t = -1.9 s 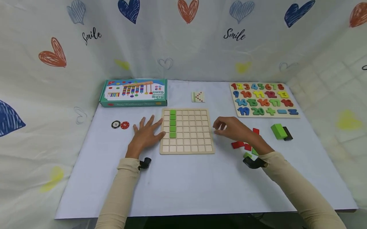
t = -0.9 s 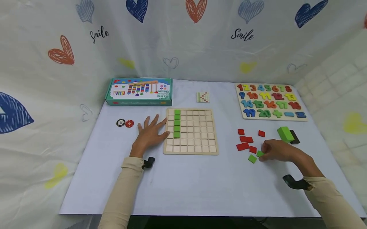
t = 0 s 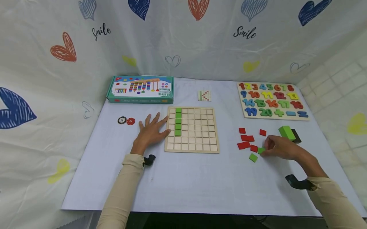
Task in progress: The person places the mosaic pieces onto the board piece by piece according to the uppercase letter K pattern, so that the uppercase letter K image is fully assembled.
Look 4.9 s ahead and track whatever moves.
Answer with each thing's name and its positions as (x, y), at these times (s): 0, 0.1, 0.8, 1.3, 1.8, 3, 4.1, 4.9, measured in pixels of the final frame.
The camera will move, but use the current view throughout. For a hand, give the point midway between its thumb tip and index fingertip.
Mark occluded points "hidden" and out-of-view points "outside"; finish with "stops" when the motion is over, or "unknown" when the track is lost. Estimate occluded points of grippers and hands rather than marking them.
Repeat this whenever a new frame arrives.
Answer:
green square mosaic tile: (261, 151) (261, 150) (259, 144) (221, 134) (189, 137) (178, 139) stops
right hand: (270, 153) (270, 153) (265, 147) (228, 135) (196, 137) (182, 140) (227, 134) (258, 159)

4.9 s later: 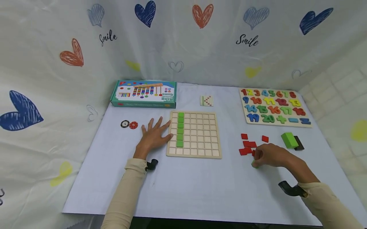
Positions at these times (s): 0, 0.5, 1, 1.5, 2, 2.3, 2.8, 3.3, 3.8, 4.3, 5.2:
green square mosaic tile: (255, 164) (255, 162) (250, 148) (212, 141) (181, 149) stops
right hand: (260, 164) (260, 162) (255, 149) (218, 142) (186, 148) (184, 150) (184, 152) (184, 152) (185, 152) (214, 137) (266, 140)

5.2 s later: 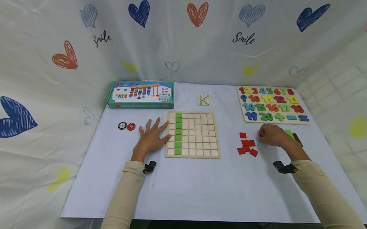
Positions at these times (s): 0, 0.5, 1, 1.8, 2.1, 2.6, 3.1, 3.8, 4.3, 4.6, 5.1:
red square mosaic tile: (263, 137) (262, 137) (252, 135) (251, 130) (243, 128) (216, 119) (205, 116) stops
right hand: (264, 138) (269, 139) (256, 137) (257, 132) (250, 129) (223, 118) (211, 115) (212, 114) (218, 115) (227, 121) (248, 138)

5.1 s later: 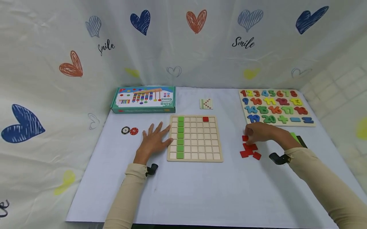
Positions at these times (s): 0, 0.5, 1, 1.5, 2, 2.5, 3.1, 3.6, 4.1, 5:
red square mosaic tile: (245, 138) (244, 139) (245, 139) (240, 135) (218, 126) (201, 124) stops
right hand: (250, 141) (251, 141) (251, 141) (247, 136) (225, 126) (207, 123) (205, 124) (205, 124) (207, 122) (251, 147)

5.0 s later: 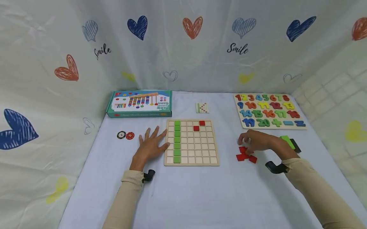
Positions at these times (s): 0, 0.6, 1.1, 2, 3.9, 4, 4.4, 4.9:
red square mosaic tile: (243, 149) (243, 150) (243, 149) (244, 149) (190, 134) stops
right hand: (247, 149) (248, 152) (248, 151) (249, 149) (195, 133) (195, 134) (196, 134) (203, 133)

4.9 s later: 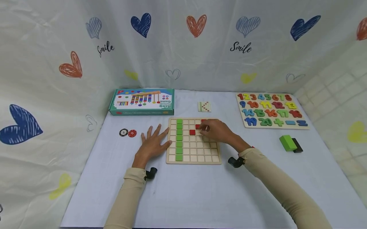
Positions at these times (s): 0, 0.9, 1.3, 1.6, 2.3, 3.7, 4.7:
red square mosaic tile: (253, 150) (252, 149) (252, 148) (251, 146) (252, 145) (251, 145) (223, 136)
right hand: (205, 132) (259, 149) (257, 149) (255, 148) (257, 148) (256, 148) (229, 137)

